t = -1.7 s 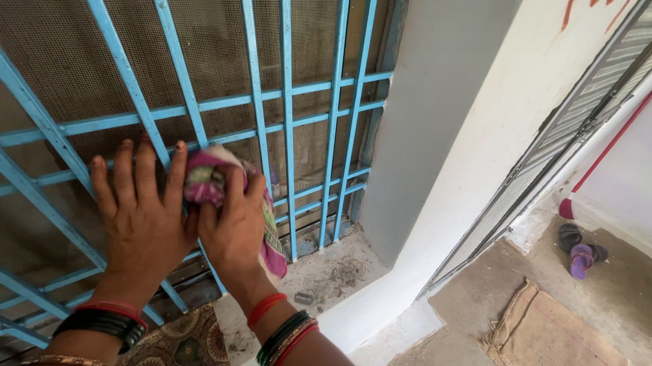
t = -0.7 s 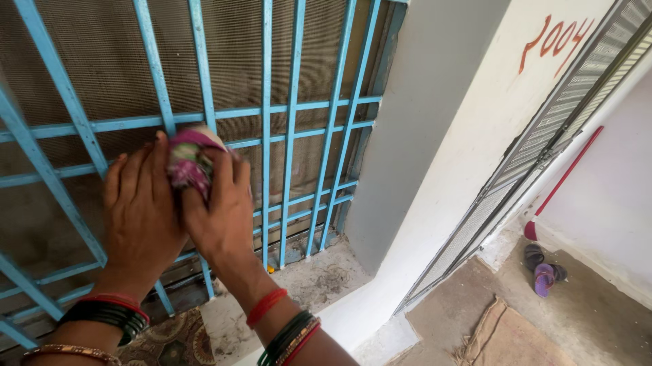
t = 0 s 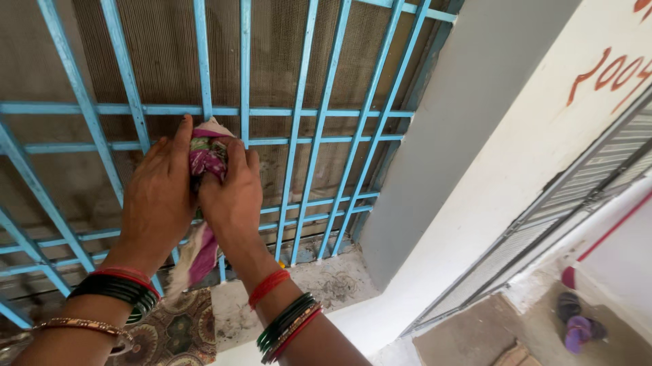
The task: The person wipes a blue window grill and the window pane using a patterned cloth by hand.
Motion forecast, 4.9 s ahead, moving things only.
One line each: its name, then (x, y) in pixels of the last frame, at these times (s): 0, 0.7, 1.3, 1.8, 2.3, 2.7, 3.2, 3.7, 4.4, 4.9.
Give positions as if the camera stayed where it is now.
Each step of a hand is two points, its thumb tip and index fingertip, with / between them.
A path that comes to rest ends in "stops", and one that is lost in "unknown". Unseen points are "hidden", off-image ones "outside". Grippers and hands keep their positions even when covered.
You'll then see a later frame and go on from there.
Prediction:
purple and green patterned cloth: (208, 163) (205, 196) (152, 177) (134, 176) (161, 215) (122, 146) (117, 231) (120, 247) (135, 252) outside
left hand: (190, 177)/(187, 119) (191, 243)/(177, 180) (137, 201)/(89, 134) (138, 194)/(98, 150) (107, 181)/(103, 148) (117, 191)/(90, 155) (101, 284)/(97, 233) (125, 280)/(115, 246) (126, 266)/(114, 229) outside
right hand: (214, 177)/(226, 146) (197, 225)/(195, 178) (140, 205)/(144, 158) (136, 197)/(145, 156) (160, 240)/(170, 203) (115, 177)/(136, 139) (125, 251)/(134, 216) (126, 274)/(135, 237) (137, 264)/(137, 234) outside

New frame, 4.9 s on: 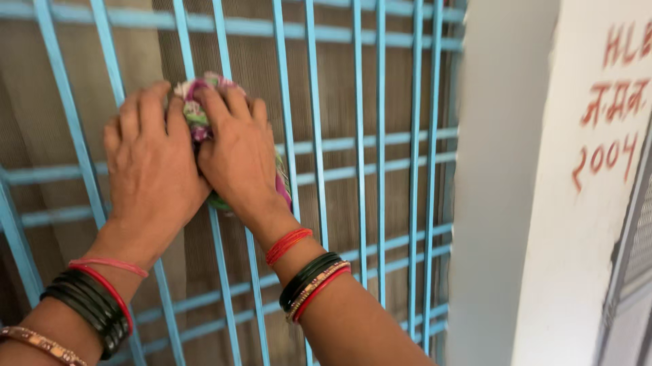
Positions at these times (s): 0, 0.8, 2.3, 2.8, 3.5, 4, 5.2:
purple and green patterned cloth: (204, 114) outside outside outside outside outside outside
left hand: (203, 150)/(178, 97) outside outside outside outside outside outside
right hand: (211, 132)/(199, 86) outside outside outside outside outside outside

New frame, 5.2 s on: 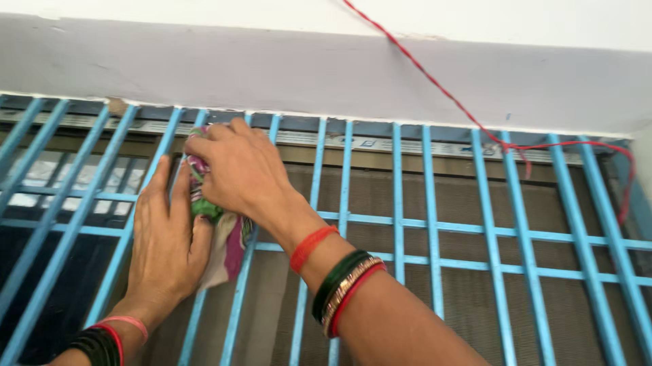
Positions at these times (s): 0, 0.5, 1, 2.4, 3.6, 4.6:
purple and green patterned cloth: (212, 193) (255, 133) (260, 138) (305, 173) (381, 165) (415, 138)
left hand: (202, 219)/(177, 164) (272, 184)/(239, 136) (279, 194)/(244, 130) (306, 201)/(295, 151) (385, 190)/(389, 146) (415, 155)/(413, 124)
right hand: (215, 174)/(194, 154) (252, 143)/(241, 113) (275, 129)/(249, 102) (326, 175)/(304, 145) (387, 171)/(384, 158) (427, 139)/(427, 115)

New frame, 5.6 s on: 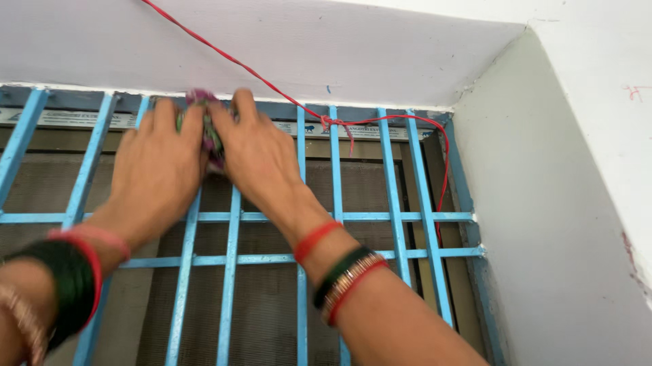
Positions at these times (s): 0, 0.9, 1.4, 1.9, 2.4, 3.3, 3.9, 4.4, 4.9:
purple and green patterned cloth: (206, 130) (277, 158) (289, 172) (296, 170) (362, 182) (364, 164) (309, 159) (127, 173) (50, 195)
left hand: (201, 151)/(200, 113) (262, 166)/(271, 126) (281, 193)/(287, 149) (285, 184)/(289, 147) (341, 201)/(357, 157) (339, 168)/(360, 141) (283, 179)/(313, 142) (65, 193)/(93, 150) outside/(26, 186)
right hand: (224, 154)/(216, 104) (297, 153)/(287, 124) (310, 176)/(302, 150) (319, 172)/(311, 149) (379, 204)/(378, 170) (378, 192)/(374, 158) (320, 194)/(322, 163) (122, 190)/(94, 154) (51, 225)/(23, 190)

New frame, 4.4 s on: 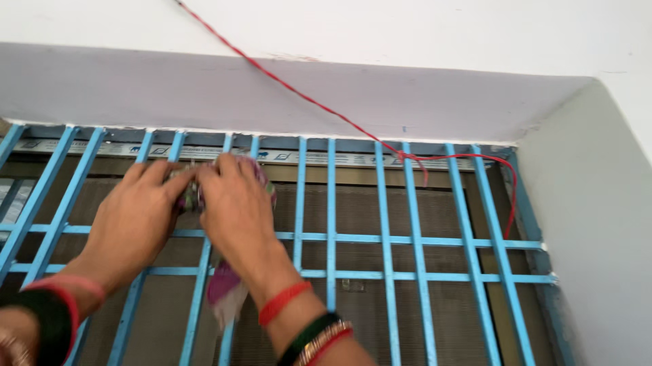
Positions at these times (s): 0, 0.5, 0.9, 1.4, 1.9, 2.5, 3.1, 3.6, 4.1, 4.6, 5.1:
purple and green patterned cloth: (219, 191) (165, 208) (91, 219) (75, 195) (39, 327) outside outside outside outside outside outside
left hand: (171, 207)/(195, 172) (122, 238)/(148, 200) (55, 232)/(59, 190) (30, 209)/(35, 178) outside outside outside outside outside unknown
right hand: (215, 206)/(198, 176) (165, 233)/(149, 204) (98, 203)/(67, 196) (61, 197)/(33, 180) (4, 361)/outside (5, 310)/outside outside outside outside outside outside

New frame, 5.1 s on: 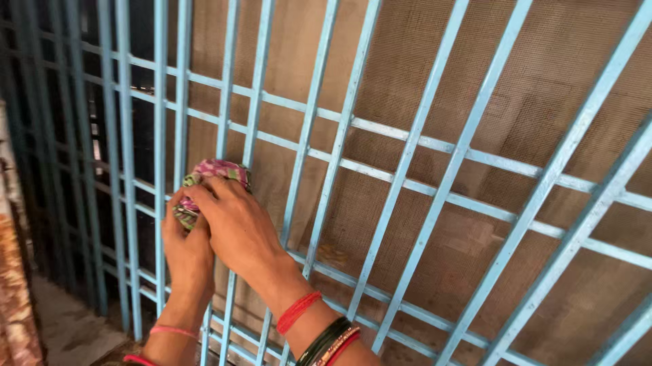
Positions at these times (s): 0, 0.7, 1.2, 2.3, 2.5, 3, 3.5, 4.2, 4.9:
purple and green patterned cloth: (209, 188) (241, 200) (238, 184) (226, 215) (205, 222) (182, 186) (172, 154) (185, 193) (199, 158)
left hand: (209, 208)/(191, 186) (250, 218)/(229, 199) (245, 199)/(222, 159) (224, 246)/(208, 212) (198, 246)/(176, 215) (185, 198)/(161, 172) (181, 166)/(152, 148) (199, 192)/(175, 179) (202, 180)/(180, 156)
right hand: (210, 215)/(187, 186) (255, 232)/(280, 207) (245, 257)/(279, 199) (247, 256)/(273, 201) (242, 251)/(272, 192) (214, 234)/(222, 223) (217, 237)/(222, 218) (216, 236)/(222, 213) (220, 241)/(225, 221)

